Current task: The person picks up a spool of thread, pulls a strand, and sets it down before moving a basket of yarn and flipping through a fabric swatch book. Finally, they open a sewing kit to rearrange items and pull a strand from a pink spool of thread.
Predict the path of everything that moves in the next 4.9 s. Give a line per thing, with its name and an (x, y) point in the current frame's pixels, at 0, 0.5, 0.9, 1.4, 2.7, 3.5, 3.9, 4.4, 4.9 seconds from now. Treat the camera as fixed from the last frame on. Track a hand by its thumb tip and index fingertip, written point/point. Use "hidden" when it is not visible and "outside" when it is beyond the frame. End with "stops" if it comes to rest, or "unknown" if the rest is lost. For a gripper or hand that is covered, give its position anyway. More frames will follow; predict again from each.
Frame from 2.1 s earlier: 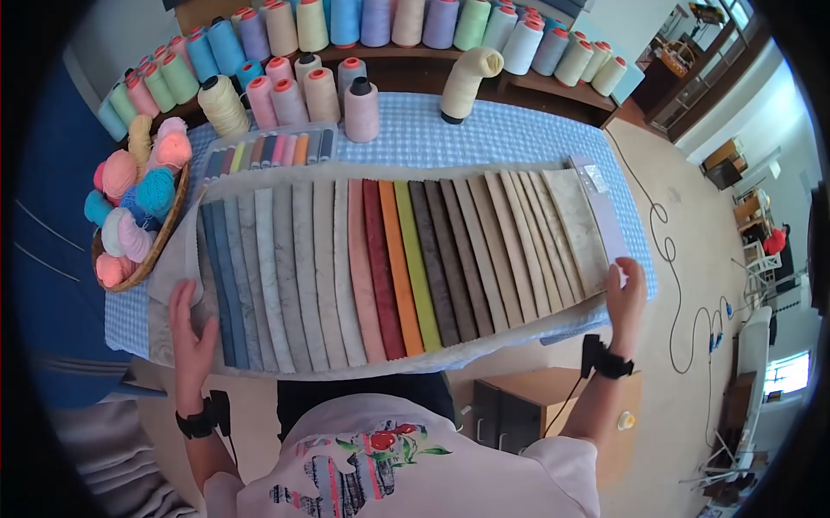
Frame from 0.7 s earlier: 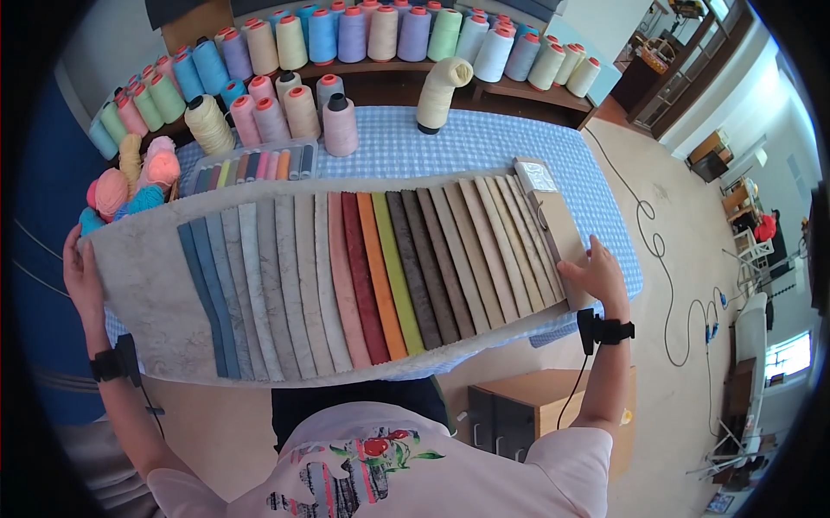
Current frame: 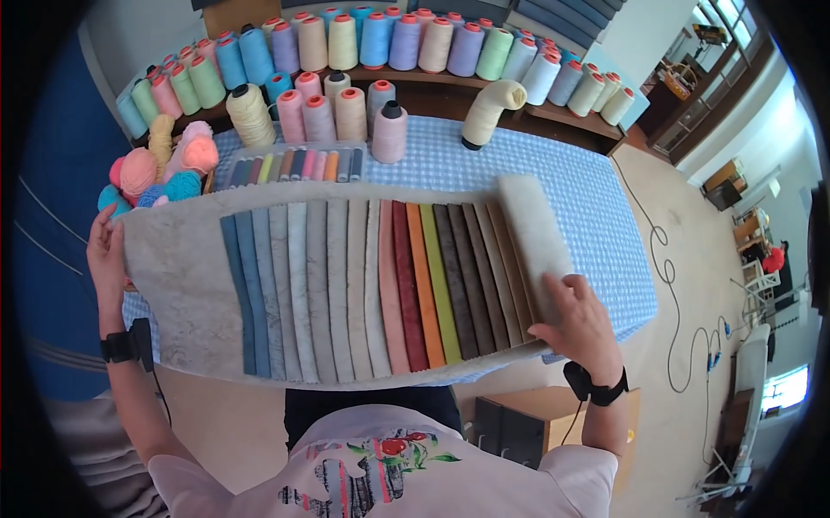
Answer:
fabric swatch book: (357, 287) (353, 289) (316, 287) (265, 289) (381, 296) (376, 302) (367, 300) (374, 296) (381, 295)
left hand: (118, 226)/(116, 205) (123, 245)/(118, 223) (134, 265)/(121, 233) (108, 243)/(105, 214) (203, 297)/(215, 284) (236, 277)/(227, 230) (221, 288)/(217, 255) (316, 389)/(325, 381) (303, 356)/(300, 342)
right hand: (541, 326)/(552, 279) (550, 299)/(565, 288) (544, 301)/(568, 274) (433, 344)/(427, 299) (570, 259)/(589, 240) (477, 337)/(466, 290) (472, 353)/(463, 304) (333, 343)/(322, 331) (348, 338)/(339, 315)

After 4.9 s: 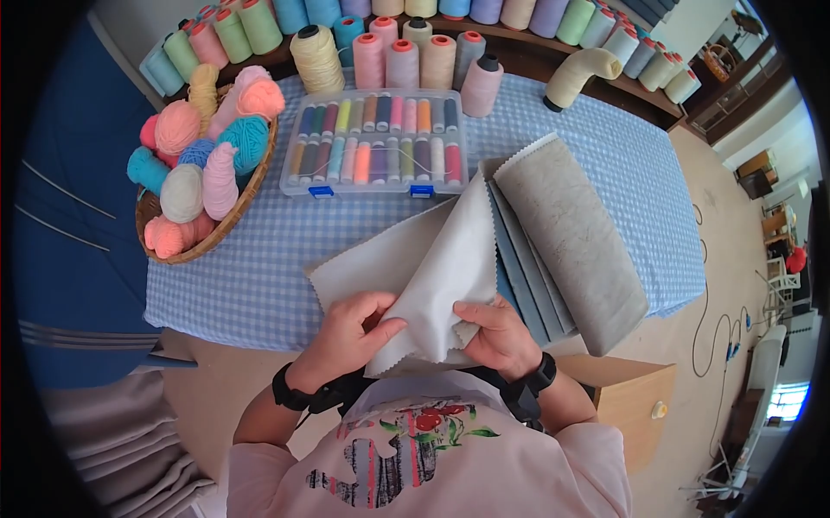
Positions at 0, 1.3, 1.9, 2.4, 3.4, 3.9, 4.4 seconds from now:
fabric swatch book: (493, 256) (474, 270) (480, 260) (487, 261) (471, 262) (504, 260) (551, 246)
left hand: (400, 324)/(396, 310) (287, 253)/(363, 241) (301, 236)/(364, 222) (316, 239)/(377, 222) (279, 230)/(298, 199) (442, 287)/(469, 251) (368, 288)/(368, 241)
right hand: (460, 303)/(441, 277) (543, 269)/(419, 236) (468, 254)/(400, 267) (399, 323)/(386, 267) (561, 307)/(561, 278) (623, 330)/(643, 302) (651, 289)/(656, 271)

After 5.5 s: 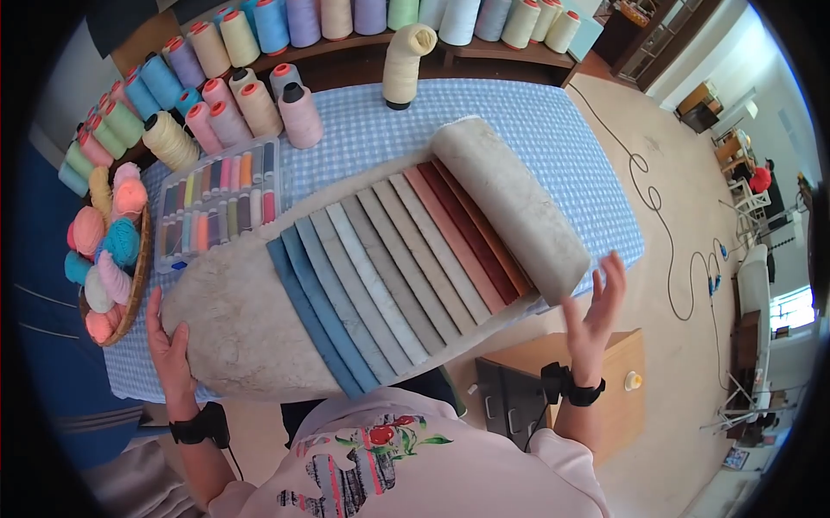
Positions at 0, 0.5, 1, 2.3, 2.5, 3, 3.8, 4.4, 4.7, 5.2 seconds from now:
fabric swatch book: (386, 272) (392, 266) (396, 261) (396, 256) (385, 261) (341, 282) (333, 289) (310, 310) (294, 309) (291, 305)
right hand: (565, 298)/(605, 258) (610, 211)/(614, 198) (581, 232)/(602, 203) (576, 197)/(594, 167) (572, 206)/(595, 169) (516, 226)/(516, 182) (510, 240)/(540, 169) (398, 307)/(375, 267) (435, 254)/(427, 196) (404, 280)/(455, 211)

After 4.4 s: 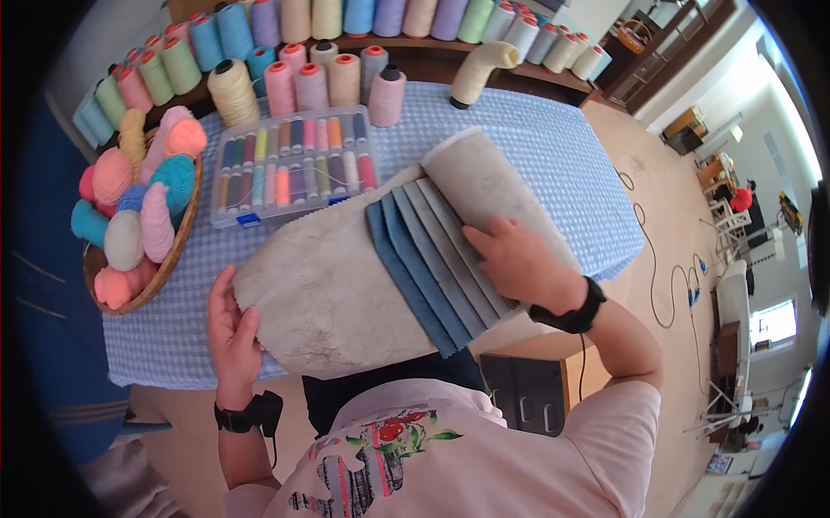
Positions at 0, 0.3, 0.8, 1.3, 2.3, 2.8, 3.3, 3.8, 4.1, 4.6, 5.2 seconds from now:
fabric swatch book: (415, 265) (408, 261) (399, 259) (390, 270) (420, 279) (478, 219) (477, 228) (527, 187) (508, 187) (525, 180) (527, 173)
left hand: (252, 310)/(227, 266) (253, 312)/(231, 267) (270, 322)/(236, 265) (274, 320)/(217, 261) (363, 301)/(377, 237) (469, 260)/(459, 219) (490, 295)/(487, 265) (545, 307)/(541, 258) (497, 272)/(514, 225) (487, 203)/(522, 170) (582, 211)/(585, 207)
right hand: (485, 268)/(468, 232) (522, 221)/(522, 175) (496, 242)/(534, 191) (476, 289)/(476, 198) (460, 253)/(448, 246) (492, 222)/(505, 189) (517, 239)/(493, 183) (576, 198)/(551, 128) (542, 175)/(532, 135) (583, 187)/(579, 174) (583, 196)/(565, 193)

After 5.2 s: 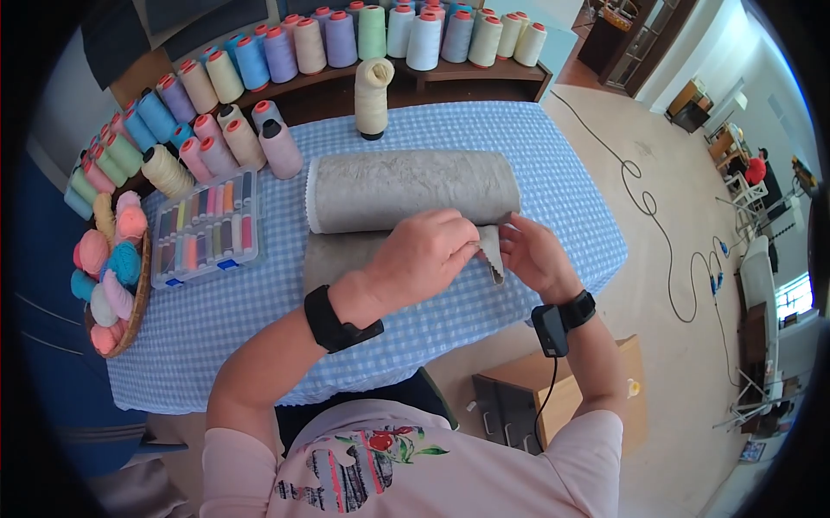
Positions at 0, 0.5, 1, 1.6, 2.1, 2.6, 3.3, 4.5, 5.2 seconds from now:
fabric swatch book: (412, 207) (419, 212) (419, 216) (416, 214) (415, 215) (409, 208) (409, 217) (404, 311) (212, 399)
left hand: (469, 251)/(472, 246) (425, 327)/(443, 297) (364, 230)/(397, 181) (349, 302)/(366, 281) (346, 240)/(366, 187) (321, 215)/(349, 174) (320, 230)/(305, 175) (312, 334)/(299, 243) (121, 387)/(137, 356)
right hand: (510, 217)/(491, 215) (502, 233)/(494, 213) (514, 284)/(501, 283) (518, 289)/(504, 289) (499, 200)/(506, 174) (488, 189)/(489, 180) (486, 250)/(513, 195) (479, 347)/(532, 273) (289, 386)/(289, 365)

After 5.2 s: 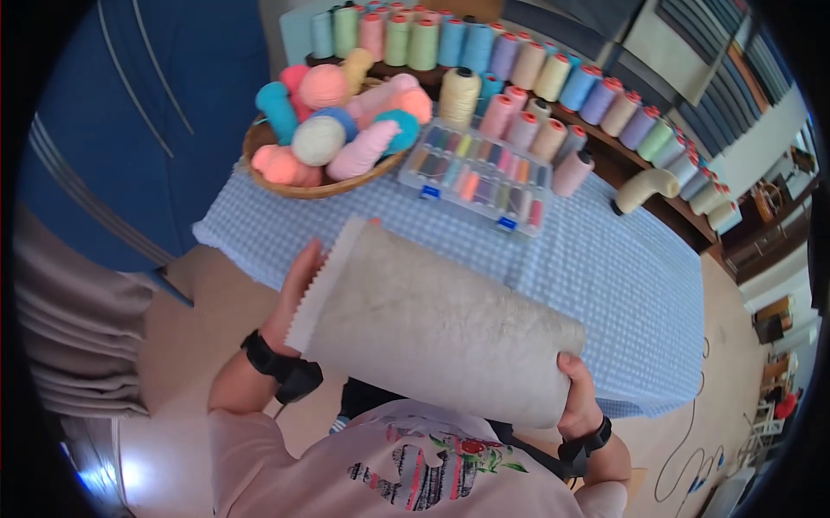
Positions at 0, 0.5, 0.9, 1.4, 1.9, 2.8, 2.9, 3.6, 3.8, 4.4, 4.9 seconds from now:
fabric swatch book: (438, 326) (216, 276) (166, 302) (133, 250) (246, 105) (311, 88) (322, 83) (334, 85) (323, 82) stops
wicker basket of yarn: (335, 129) (335, 129) (335, 129) (342, 79) (512, 58) (587, 108) (587, 111) (581, 116) (499, 107) (309, 163) (305, 170)
left hand: (330, 239)/(378, 225) (214, 307)/(237, 282) (172, 338)/(184, 319) (166, 274)/(178, 257) (271, 106)/(287, 99) (318, 93)/(313, 104) (331, 90)/(326, 98) (307, 115)/(288, 95) (285, 110)/(278, 98) (209, 235)/(209, 228) (204, 241)/(211, 242)
right hand: (561, 356)/(527, 339) (306, 322)/(317, 278) (329, 174)/(326, 172) (352, 129)/(336, 123) (579, 141)/(533, 134) (674, 235)/(648, 199) (668, 235)/(642, 205) (665, 235)/(639, 204) (587, 190)/(554, 162) (337, 202)/(322, 203) (325, 216)/(316, 214)

